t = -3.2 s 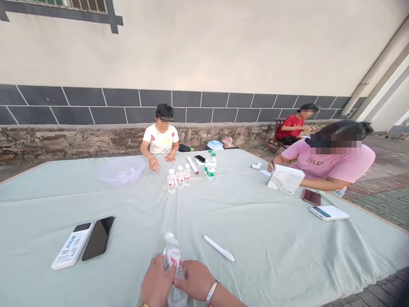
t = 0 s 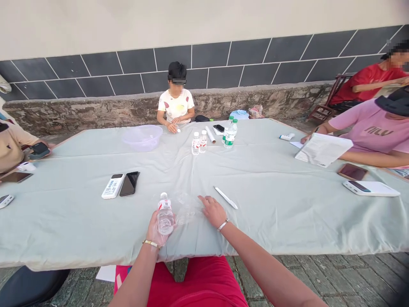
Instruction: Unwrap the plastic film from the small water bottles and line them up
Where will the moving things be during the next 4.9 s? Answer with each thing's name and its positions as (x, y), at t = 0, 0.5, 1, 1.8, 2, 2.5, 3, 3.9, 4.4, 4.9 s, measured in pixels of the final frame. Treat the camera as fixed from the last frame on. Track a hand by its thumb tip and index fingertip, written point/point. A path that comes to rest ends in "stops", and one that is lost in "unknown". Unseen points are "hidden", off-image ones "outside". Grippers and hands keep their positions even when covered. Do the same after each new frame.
small red-label water bottle: (166, 215) (184, 213) (195, 200) (194, 163) (193, 162) (192, 161) (192, 161) (187, 144) stops
small red-label water bottle: (177, 129) (177, 129) (177, 129) (177, 129) (177, 129) (177, 129) (177, 129) (177, 129) (177, 129) (166, 126)
clear plastic film: (183, 211) hidden hidden (160, 200) (167, 194) (168, 191) (174, 195) (160, 187) (149, 135) (149, 135)
clear plastic film: hidden hidden hidden hidden hidden (171, 115) (171, 115) (171, 115) (171, 115) (167, 128)
right hand: (205, 208)/(198, 199) (183, 208)/(186, 206) (193, 204)/(192, 198) (190, 170)/(196, 163) (190, 171)/(197, 163) (171, 205)/(171, 209) (175, 192)/(177, 194) (185, 152)/(192, 150) (185, 160)/(184, 158) (170, 146)/(175, 142)

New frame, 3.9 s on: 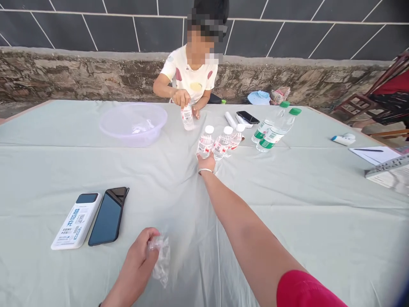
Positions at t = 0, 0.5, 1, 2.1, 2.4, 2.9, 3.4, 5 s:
small red-label water bottle: (187, 115) (187, 115) (180, 130) (197, 284) (199, 286) (196, 291) (204, 291) outside
clear plastic film: (160, 258) (141, 126) (141, 126) hidden hidden hidden hidden hidden
clear plastic film: (187, 117) (187, 117) (180, 130) (201, 298) (204, 304) outside outside outside
white utility knife: hidden hidden hidden (276, 258) (265, 262) outside (296, 274) (308, 288)
right hand: (199, 155)/(208, 151) (198, 168)/(196, 163) (174, 141)/(182, 135) (275, 271)/(275, 255) (270, 268)/(266, 278) outside (285, 279)/(279, 258) (176, 291)/(175, 286)

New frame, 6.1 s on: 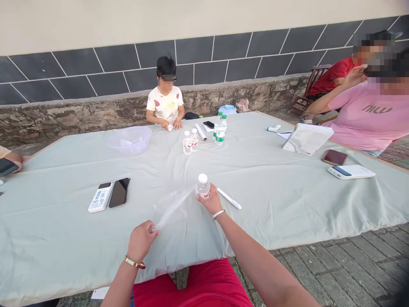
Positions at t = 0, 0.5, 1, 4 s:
small red-label water bottle: (203, 187) (209, 190) (209, 190) (185, 150)
clear plastic film: (171, 207) (164, 215) (167, 263) hidden
left hand: (153, 229)/(154, 229) (159, 249)/(163, 250) (164, 227)/(158, 230) unknown
right hand: (198, 195)/(203, 185) (206, 206)/(205, 202) (172, 273)/(175, 274) (180, 157)/(185, 154)

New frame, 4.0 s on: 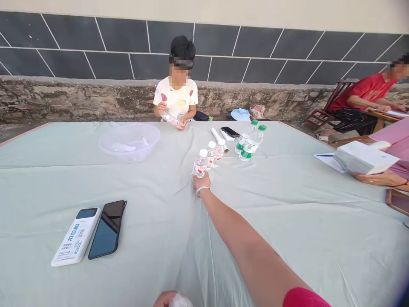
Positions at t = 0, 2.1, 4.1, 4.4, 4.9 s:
small red-label water bottle: (173, 120) (171, 149) outside outside hidden
clear plastic film: (173, 120) (171, 150) outside outside outside
white utility knife: hidden hidden (270, 281) (280, 285) (280, 285)
right hand: (194, 175)/(201, 170) (168, 158)/(174, 154) (269, 281)/(257, 269) (237, 268)/(234, 247) (226, 254)/(222, 262)

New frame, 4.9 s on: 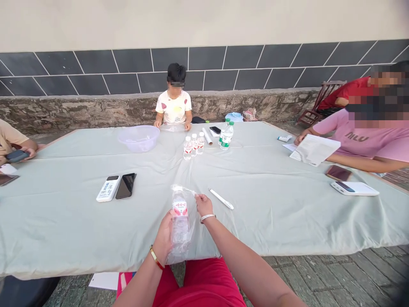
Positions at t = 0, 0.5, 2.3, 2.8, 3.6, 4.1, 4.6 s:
small red-label water bottle: (180, 216) (173, 212) (184, 209) (183, 210) (197, 195) (195, 176) (195, 176)
clear plastic film: (181, 222) (181, 227) (194, 212) (186, 215) (155, 224) (155, 224) (153, 235)
left hand: (176, 208)/(181, 214) (170, 202)/(175, 210) (184, 204)/(179, 202) (180, 207)/(178, 208) (142, 227)/(143, 222) (135, 226)/(138, 230) (143, 207)/(139, 207)
right hand: (196, 191)/(195, 197) (192, 211)/(193, 218) (203, 197)/(201, 196) (195, 204)/(191, 199) (194, 200)/(200, 183) (193, 187)/(201, 173) unknown

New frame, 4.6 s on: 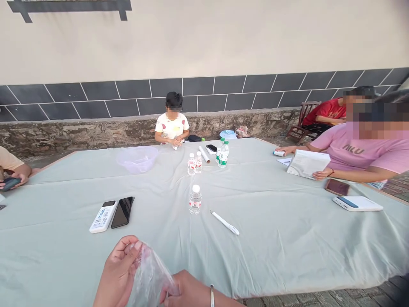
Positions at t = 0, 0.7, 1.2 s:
clear plastic film: (151, 278) (171, 259) (183, 292)
left hand: (140, 242)/(135, 241) (169, 258)/(168, 262) unknown

